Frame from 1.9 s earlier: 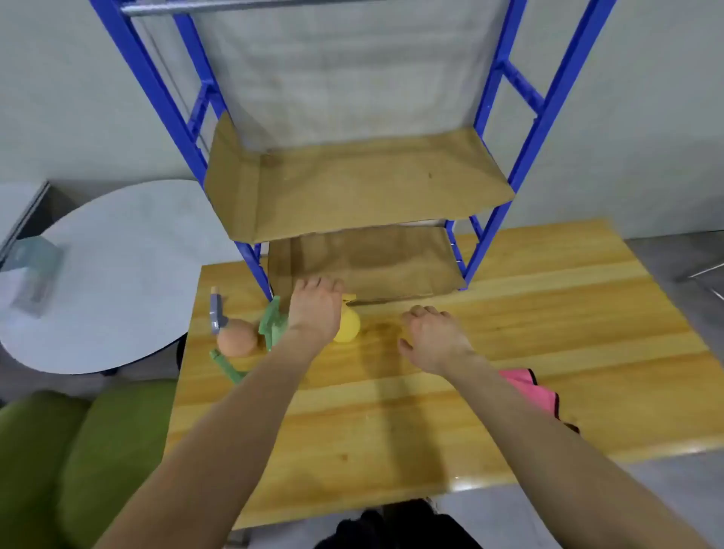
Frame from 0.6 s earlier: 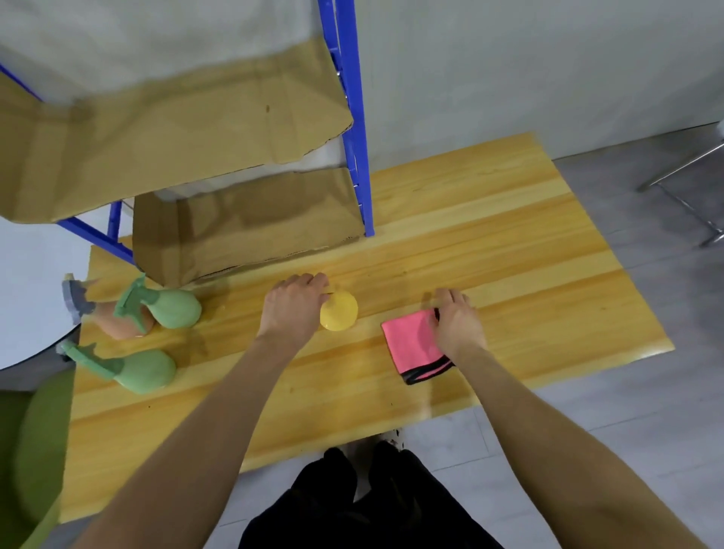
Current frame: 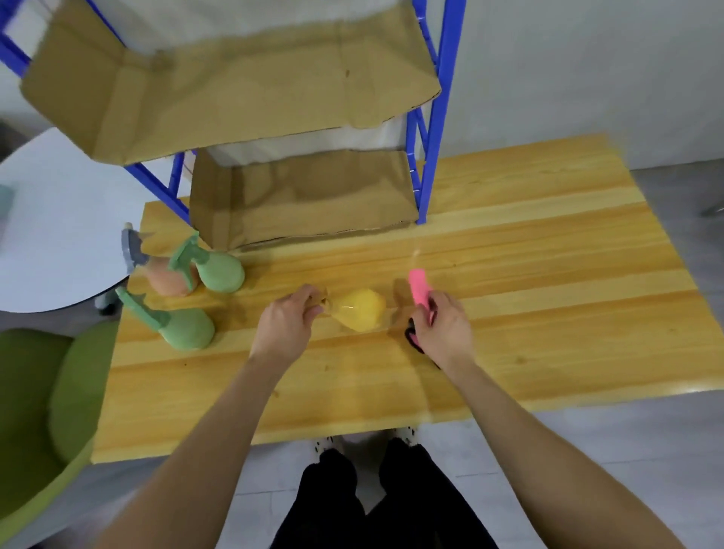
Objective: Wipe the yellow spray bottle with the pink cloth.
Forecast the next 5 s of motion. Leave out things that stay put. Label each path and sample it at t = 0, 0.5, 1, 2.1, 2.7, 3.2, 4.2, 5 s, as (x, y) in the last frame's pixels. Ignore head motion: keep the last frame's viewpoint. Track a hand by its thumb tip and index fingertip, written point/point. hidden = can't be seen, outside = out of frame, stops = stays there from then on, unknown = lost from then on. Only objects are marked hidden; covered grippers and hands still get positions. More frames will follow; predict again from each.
yellow spray bottle: (356, 309) (304, 328) (314, 375) (310, 370) (287, 360) (283, 369) (269, 368) (303, 358)
pink cloth with black trim: (420, 301) (310, 357) (329, 398) (323, 390) (301, 396) (288, 412) (286, 423) (331, 388)
left hand: (319, 304)/(316, 292) (287, 331)/(283, 316) (275, 375)/(275, 364) (270, 373)/(270, 363) (250, 386)/(275, 371) (257, 383)/(272, 365) (262, 363)/(252, 355) (257, 355)/(250, 355)
right hand: (422, 305)/(426, 300) (322, 336)/(320, 306) (344, 346)/(335, 337) (343, 339)/(330, 329) (312, 346)/(303, 328) (298, 359)/(285, 350) (294, 373)/(283, 356) (353, 342)/(343, 327)

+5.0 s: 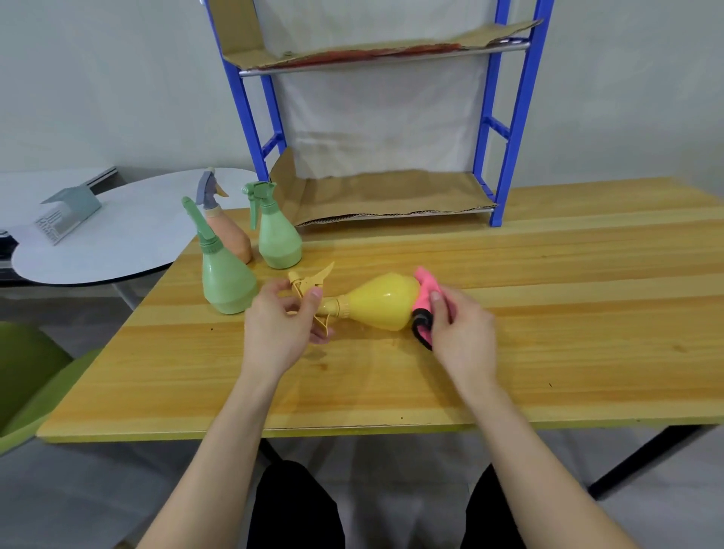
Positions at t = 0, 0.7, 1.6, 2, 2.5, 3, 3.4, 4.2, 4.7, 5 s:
yellow spray bottle: (373, 303) (381, 289) (369, 292) (354, 305) (354, 302) (363, 298) (365, 296) (350, 277) (347, 252) (343, 262)
pink cloth with black trim: (424, 301) (408, 278) (411, 283) (384, 285) (376, 294) (422, 318) (413, 314) (387, 269) (397, 252) (373, 235)
left hand: (318, 286)/(308, 288) (332, 295)/(330, 288) (335, 262)/(335, 253) (314, 303)/(312, 289) (319, 296)/(319, 295) (314, 295)/(309, 280) (356, 335)/(331, 285) (352, 307)/(338, 248) (355, 287)/(329, 231) (359, 295)/(334, 242)
right hand: (439, 287)/(426, 272) (422, 262)/(408, 262) (430, 269)/(417, 267) (399, 272)/(387, 271) (385, 283)/(377, 271) (432, 297)/(428, 289) (419, 316)/(415, 287) (410, 289)/(390, 253) (415, 241)/(391, 212) (402, 248)/(365, 213)

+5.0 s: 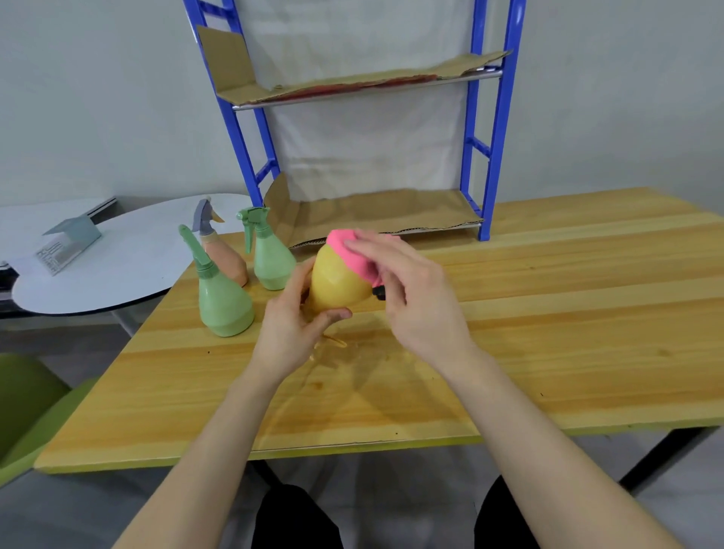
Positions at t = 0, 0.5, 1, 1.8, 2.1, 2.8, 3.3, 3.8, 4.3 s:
yellow spray bottle: (335, 282) (345, 277) (373, 328) (379, 308) (387, 309) stops
pink cloth with black trim: (360, 256) (393, 291) (439, 325) (470, 293) (380, 238) (390, 254) (416, 243) (442, 244) (380, 253)
left hand: (351, 313)/(325, 263) (344, 312)/(326, 253) (362, 293)/(379, 297) (342, 268)/(336, 252) (352, 270)/(363, 277) (347, 274)/(356, 281) (353, 272)/(360, 281) (353, 268)/(363, 275) (362, 267)/(369, 278)
right hand: (389, 266)/(352, 235) (412, 273)/(384, 254) (459, 328)/(439, 301) (485, 290)/(469, 279) (400, 237)/(383, 216) (401, 268)/(380, 246) (411, 245)/(415, 251) (456, 219)/(453, 228) (370, 257)/(366, 244)

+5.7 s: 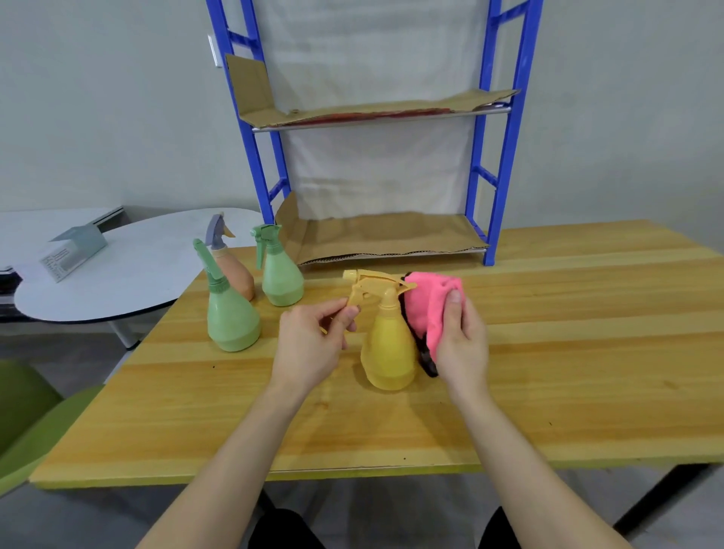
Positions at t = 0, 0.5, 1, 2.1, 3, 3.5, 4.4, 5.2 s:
yellow spray bottle: (388, 344) (385, 339) (386, 340) (338, 333) (362, 329) (355, 329) (356, 334) (362, 332)
pink cloth with black trim: (430, 307) (414, 330) (422, 338) (343, 308) (418, 282) (434, 283) (427, 310) (436, 300)
left hand: (352, 305)/(357, 324) (354, 307)/(358, 322) (367, 314)/(362, 331) (326, 275)/(337, 264) (357, 284)/(346, 273) (359, 280)/(341, 259) (326, 293)/(331, 279) (330, 288)/(334, 296)
right hand: (452, 290)/(428, 298) (410, 323)/(402, 328) (431, 338)/(419, 340) (349, 312)/(339, 296) (421, 274)/(410, 280) (444, 283)/(434, 287) (434, 295)/(421, 300) (437, 299)/(433, 298)

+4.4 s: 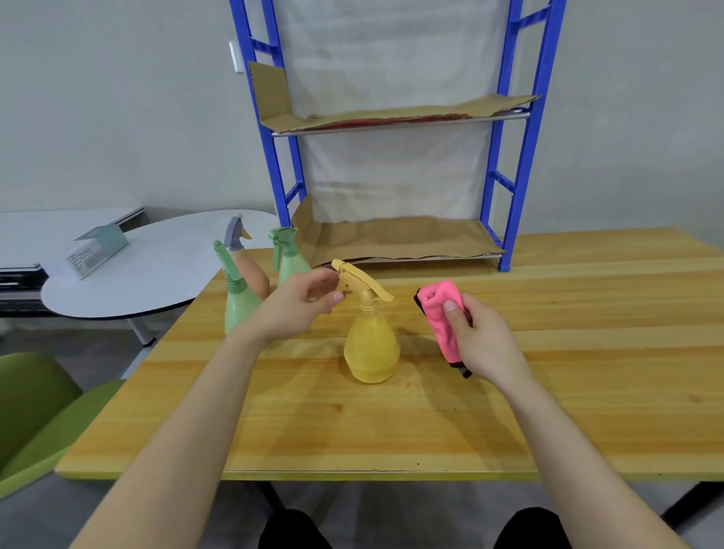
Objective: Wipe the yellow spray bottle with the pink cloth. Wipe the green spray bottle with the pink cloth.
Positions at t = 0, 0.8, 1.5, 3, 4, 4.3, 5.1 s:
yellow spray bottle: (371, 337) (378, 335) (492, 268) (481, 267) stops
pink cloth with black trim: (442, 315) (451, 305) (470, 341) (336, 337) (402, 320) (393, 315) (361, 322)
green spray bottle: (241, 307) (241, 307) (241, 307) (266, 317) (379, 341) (378, 342) (347, 321)
left hand: (341, 295)/(347, 283) (345, 291)/(349, 299) (486, 234)/(476, 240) (231, 278)/(246, 276) (323, 322)/(327, 305) (319, 325)/(322, 304) (325, 322)/(329, 301)
right hand: (450, 300)/(436, 305) (453, 304)/(448, 303) (485, 351)/(481, 342) (344, 330)/(338, 325) (409, 315)/(395, 312) (400, 308)/(387, 315) (371, 313)/(362, 324)

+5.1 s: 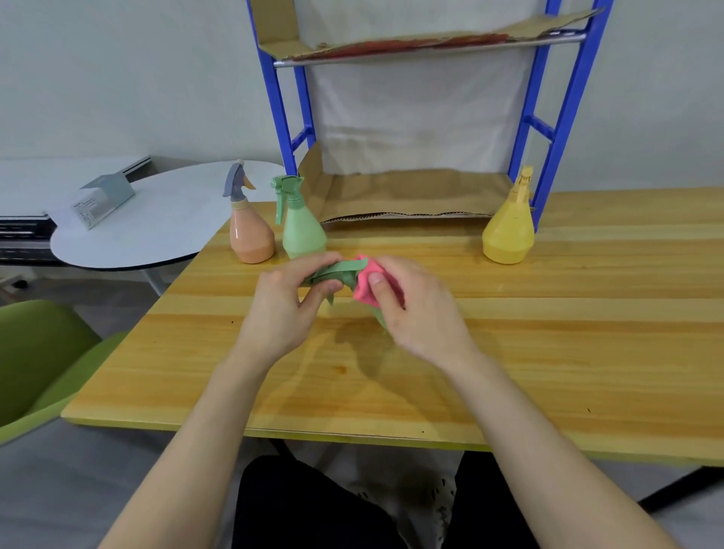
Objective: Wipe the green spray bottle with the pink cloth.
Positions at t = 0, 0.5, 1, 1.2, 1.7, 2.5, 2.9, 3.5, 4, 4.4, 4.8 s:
pink cloth with black trim: (370, 282) (364, 280) (397, 275) (351, 281) (373, 273) (379, 285) (355, 286) (381, 291) (399, 275) (417, 266) (370, 277)
green spray bottle: (355, 281) (337, 270) (369, 295) (321, 278) (361, 295) (350, 307) (326, 298) (346, 293) (369, 294) (379, 295) (340, 271)
left hand: (330, 281)/(336, 258) (329, 272)/(327, 251) (314, 265)/(314, 257) (316, 264)/(315, 261) (306, 274)/(322, 252) (307, 273)/(296, 271) (304, 261)/(291, 268) (285, 256)/(278, 287) (327, 287)/(312, 276) (319, 262)/(296, 241) (309, 261)/(323, 245)
right hand: (381, 273)/(371, 284) (366, 285)/(359, 262) (405, 271)/(395, 269) (354, 285)/(351, 267) (378, 280)/(373, 262) (387, 288)/(385, 269) (359, 295)/(354, 272) (390, 302)/(383, 274) (413, 278)/(399, 265) (431, 258)/(419, 254) (376, 291)/(372, 257)

